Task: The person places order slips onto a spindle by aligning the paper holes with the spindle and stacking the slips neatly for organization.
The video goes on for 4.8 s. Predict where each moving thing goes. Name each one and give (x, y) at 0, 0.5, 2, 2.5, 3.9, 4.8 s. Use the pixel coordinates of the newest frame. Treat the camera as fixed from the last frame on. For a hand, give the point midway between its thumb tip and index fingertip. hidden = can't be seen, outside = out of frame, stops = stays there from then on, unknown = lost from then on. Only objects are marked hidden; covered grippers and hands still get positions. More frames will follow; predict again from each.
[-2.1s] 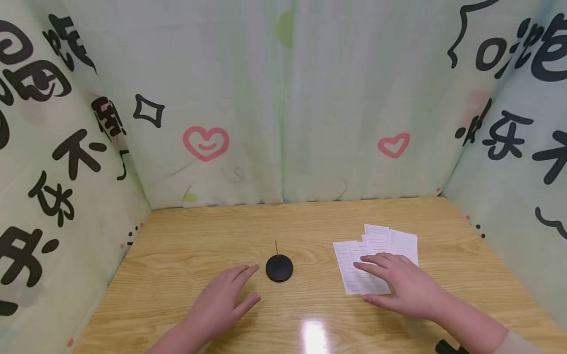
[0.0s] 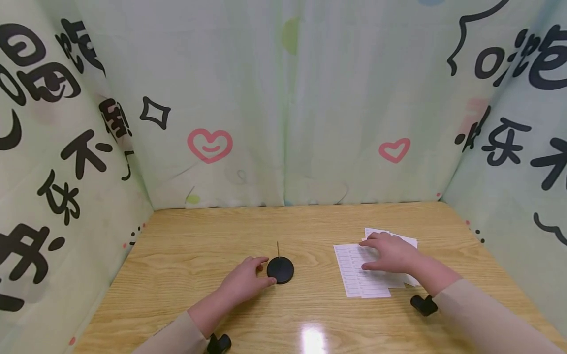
white lined order slip: (367, 270) (367, 270) (369, 267) (369, 266) (327, 262) (301, 268)
left hand: (281, 267) (282, 267) (286, 267) (286, 266) (284, 266) (283, 244)
right hand: (366, 256) (369, 255) (370, 254) (369, 241) (335, 234) (313, 235)

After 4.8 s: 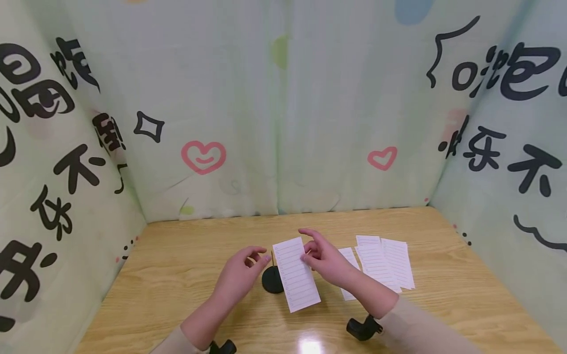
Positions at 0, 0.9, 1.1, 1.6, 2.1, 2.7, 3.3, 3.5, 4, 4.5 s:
white lined order slip: (296, 274) (290, 278) (290, 278) (289, 278) (292, 284) (293, 298) (294, 303) stops
left hand: (278, 251) (281, 248) (281, 247) (279, 246) (279, 254) (281, 267) (281, 275) stops
right hand: (307, 242) (301, 245) (301, 245) (300, 247) (300, 253) (299, 269) (300, 276) (301, 277) (317, 268) (347, 255)

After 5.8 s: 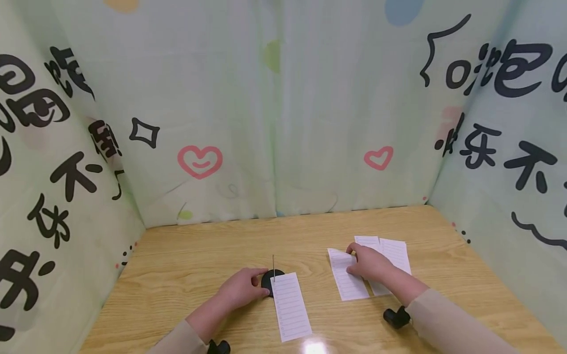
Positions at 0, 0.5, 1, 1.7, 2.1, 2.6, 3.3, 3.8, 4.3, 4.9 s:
white lined order slip: (348, 274) (343, 268) (334, 269) (320, 274) (306, 272) (294, 279) (292, 280) (292, 281) (291, 286) (291, 293)
left hand: (278, 279) (278, 279) (278, 279) (273, 271) (275, 259) (280, 249) (284, 252) (280, 251) (280, 253) (280, 260)
right hand: (353, 260) (352, 246) (346, 243) (332, 245) (319, 245) (307, 250) (306, 251) (305, 253) (305, 254) (302, 262)

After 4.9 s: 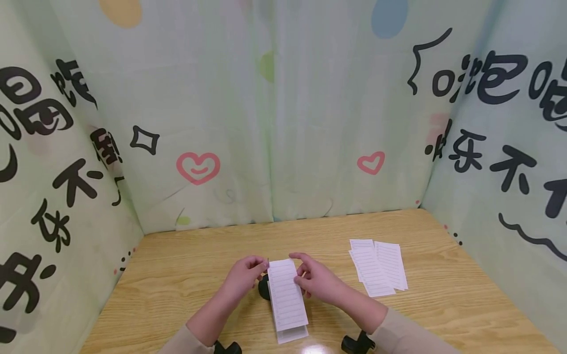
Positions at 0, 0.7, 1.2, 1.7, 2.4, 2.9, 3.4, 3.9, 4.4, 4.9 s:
white lined order slip: (287, 294) (289, 299) (291, 299) (285, 307) stops
left hand: (277, 263) (277, 274) (277, 279) (274, 277) (275, 282) stops
right hand: (298, 265) (297, 277) (298, 282) (303, 278) (340, 258) (371, 249) (373, 251) (373, 256) (372, 256) (376, 245)

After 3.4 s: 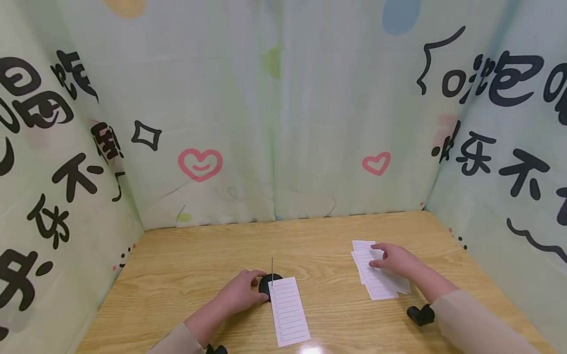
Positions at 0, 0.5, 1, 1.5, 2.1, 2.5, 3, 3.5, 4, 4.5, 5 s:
white lined order slip: (374, 274) (374, 274) (374, 273) (375, 272) (369, 266) (354, 267) (337, 269) (315, 274) (302, 279) (294, 283) (293, 286)
left hand: (276, 283) (276, 284) (276, 284) (276, 282) (276, 283) (276, 282) (276, 283) (276, 283) (272, 280) (279, 257) (283, 254)
right hand: (376, 254) (376, 258) (375, 258) (380, 247) (376, 241) (363, 240) (347, 240) (324, 243) (312, 247) (305, 251) (304, 254)

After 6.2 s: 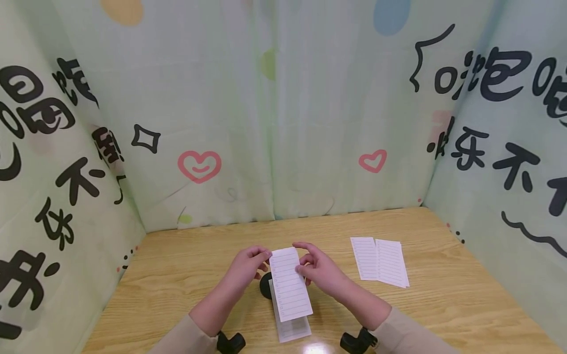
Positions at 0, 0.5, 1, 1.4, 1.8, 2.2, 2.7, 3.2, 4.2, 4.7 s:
white lined order slip: (291, 283) (289, 292) (290, 303) stops
left hand: (280, 252) (280, 262) (281, 271) (280, 275) (280, 277) stops
right hand: (302, 253) (300, 264) (299, 275) (298, 276) (299, 277) (301, 278) (322, 268) (367, 256) (396, 246) (399, 248)

